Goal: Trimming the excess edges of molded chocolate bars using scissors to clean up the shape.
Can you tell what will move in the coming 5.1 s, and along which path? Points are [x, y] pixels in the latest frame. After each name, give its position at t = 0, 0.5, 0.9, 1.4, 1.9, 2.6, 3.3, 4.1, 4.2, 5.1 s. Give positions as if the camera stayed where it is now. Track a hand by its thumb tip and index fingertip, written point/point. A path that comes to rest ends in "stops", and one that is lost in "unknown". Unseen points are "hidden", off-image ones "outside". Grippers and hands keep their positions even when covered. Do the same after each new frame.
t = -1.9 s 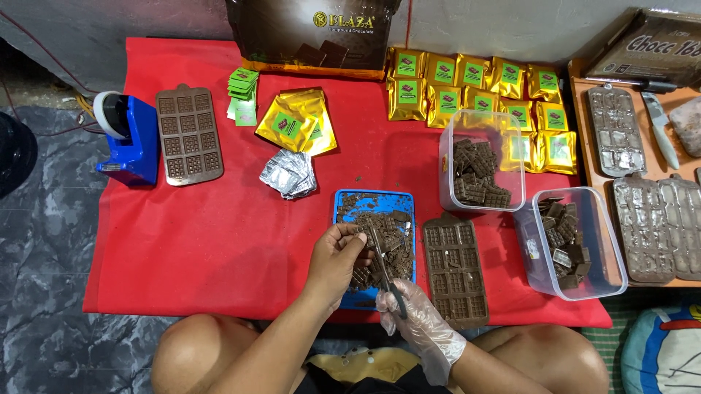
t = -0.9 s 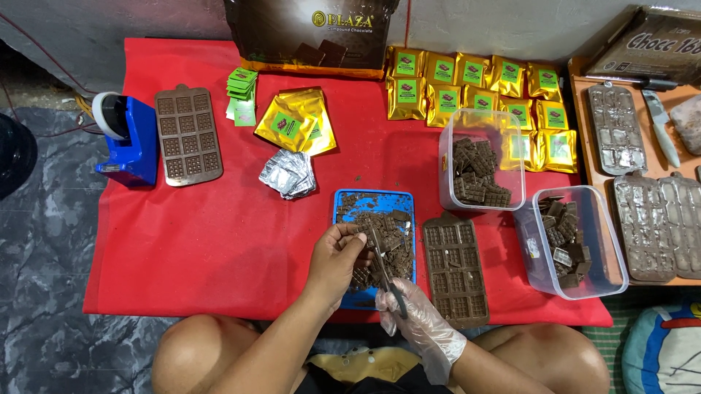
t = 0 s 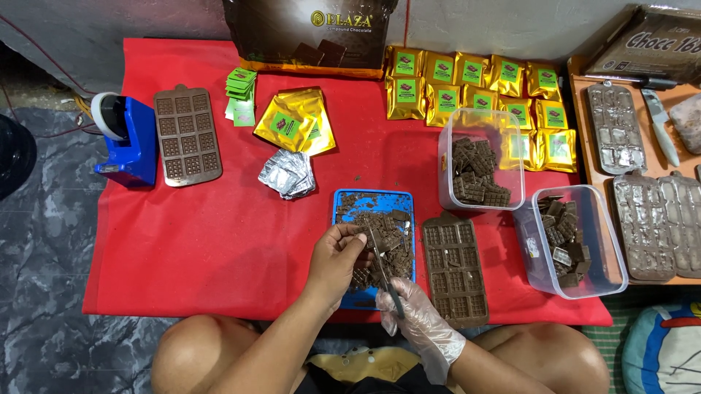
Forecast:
left hand: [362, 237]/[362, 233] [362, 235]/[360, 232] [362, 236]/[360, 232] [361, 235]/[360, 232] [361, 237]/[360, 232] [360, 235]/[357, 232] [351, 231]/[348, 228] [350, 230]/[347, 227] [350, 230]/[347, 227] [360, 237]/[358, 234]
right hand: [376, 293]/[382, 304] [385, 292]/[386, 303] [381, 294]/[391, 304] [386, 283]/[386, 305] [385, 300]/[392, 305] [387, 301]/[393, 306] [380, 293]/[392, 304] [384, 296]/[390, 307] [383, 302]/[388, 308] [381, 296]/[392, 304]

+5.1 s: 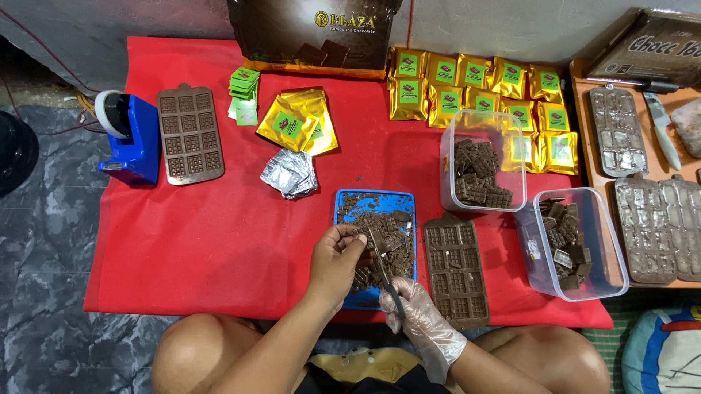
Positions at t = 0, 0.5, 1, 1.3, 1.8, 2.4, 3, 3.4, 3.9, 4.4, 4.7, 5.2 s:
right hand: [382, 296]/[393, 305] [388, 287]/[395, 298] [391, 287]/[383, 292] [392, 291]/[384, 302] [386, 294]/[387, 305] [390, 293]/[387, 307] [383, 299]/[391, 307] [387, 286]/[391, 302] [383, 300]/[388, 304] [385, 298]/[391, 307] [390, 291]/[386, 306] [384, 296]/[391, 302]

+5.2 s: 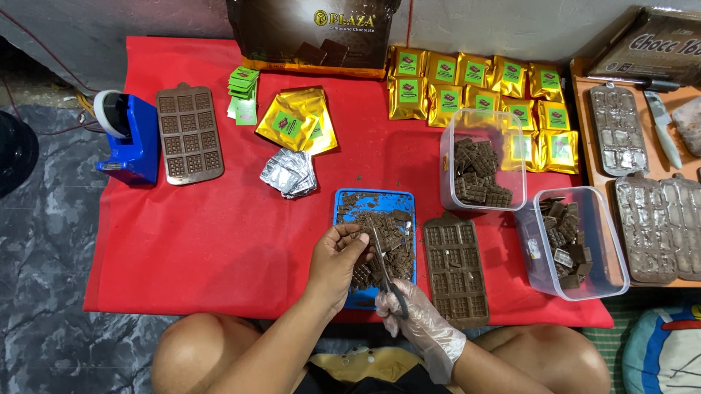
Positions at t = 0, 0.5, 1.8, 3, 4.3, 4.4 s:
left hand: [365, 237]/[359, 229] [365, 237]/[359, 229] [364, 236]/[359, 229] [369, 240]/[365, 231] [369, 241]/[355, 214] [367, 239]/[359, 228]
right hand: [383, 295]/[391, 302] [385, 293]/[387, 305] [382, 296]/[389, 305] [387, 298]/[385, 306] [396, 292]/[382, 297] [398, 294]/[382, 304]

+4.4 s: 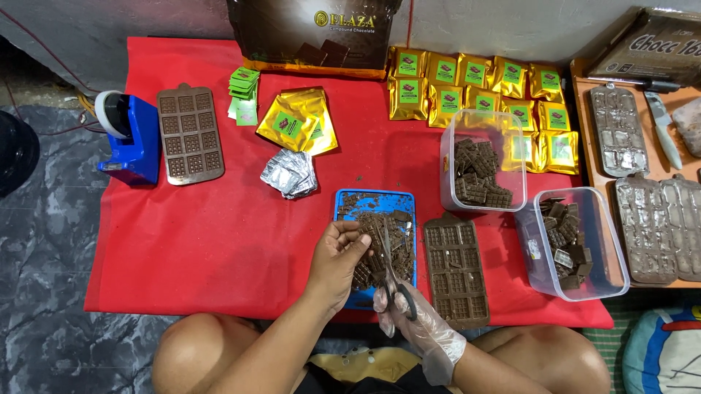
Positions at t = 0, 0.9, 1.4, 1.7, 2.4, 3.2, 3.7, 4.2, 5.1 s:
right hand: [398, 294]/[382, 303] [396, 297]/[385, 308] [389, 297]/[385, 309] [386, 297]/[387, 308] [387, 295]/[386, 298] [386, 299]/[388, 306] stops

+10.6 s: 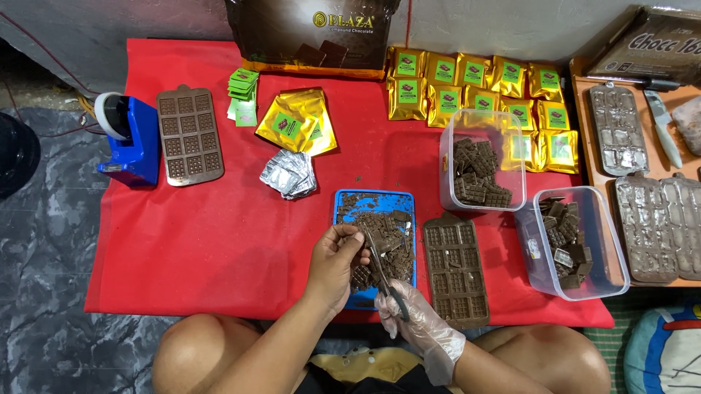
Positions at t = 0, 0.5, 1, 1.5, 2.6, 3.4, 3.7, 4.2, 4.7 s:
black-handled scissors: [383, 277] [381, 277] [382, 277] [387, 273] [381, 276] [389, 269] [386, 270] [396, 249] [405, 248]
small molded chocolate bar: [363, 239] [362, 238] [363, 239] [362, 238] [361, 237] [357, 233] [360, 234] [354, 237] [384, 259]
left hand: [362, 236]/[356, 233] [360, 235]/[355, 234] [361, 236]/[355, 235] [360, 235]/[354, 233] [359, 235]/[355, 234] [360, 238]/[340, 211] [360, 235]/[353, 226] [355, 239]/[354, 220] [375, 282]/[397, 251]
right hand: [387, 280]/[383, 304] [381, 301]/[387, 308] [378, 300]/[394, 303] [386, 297]/[390, 305] [380, 302]/[391, 312] [385, 288]/[391, 299] [387, 284]/[391, 301] [404, 274]/[415, 283] [417, 271]/[441, 256]

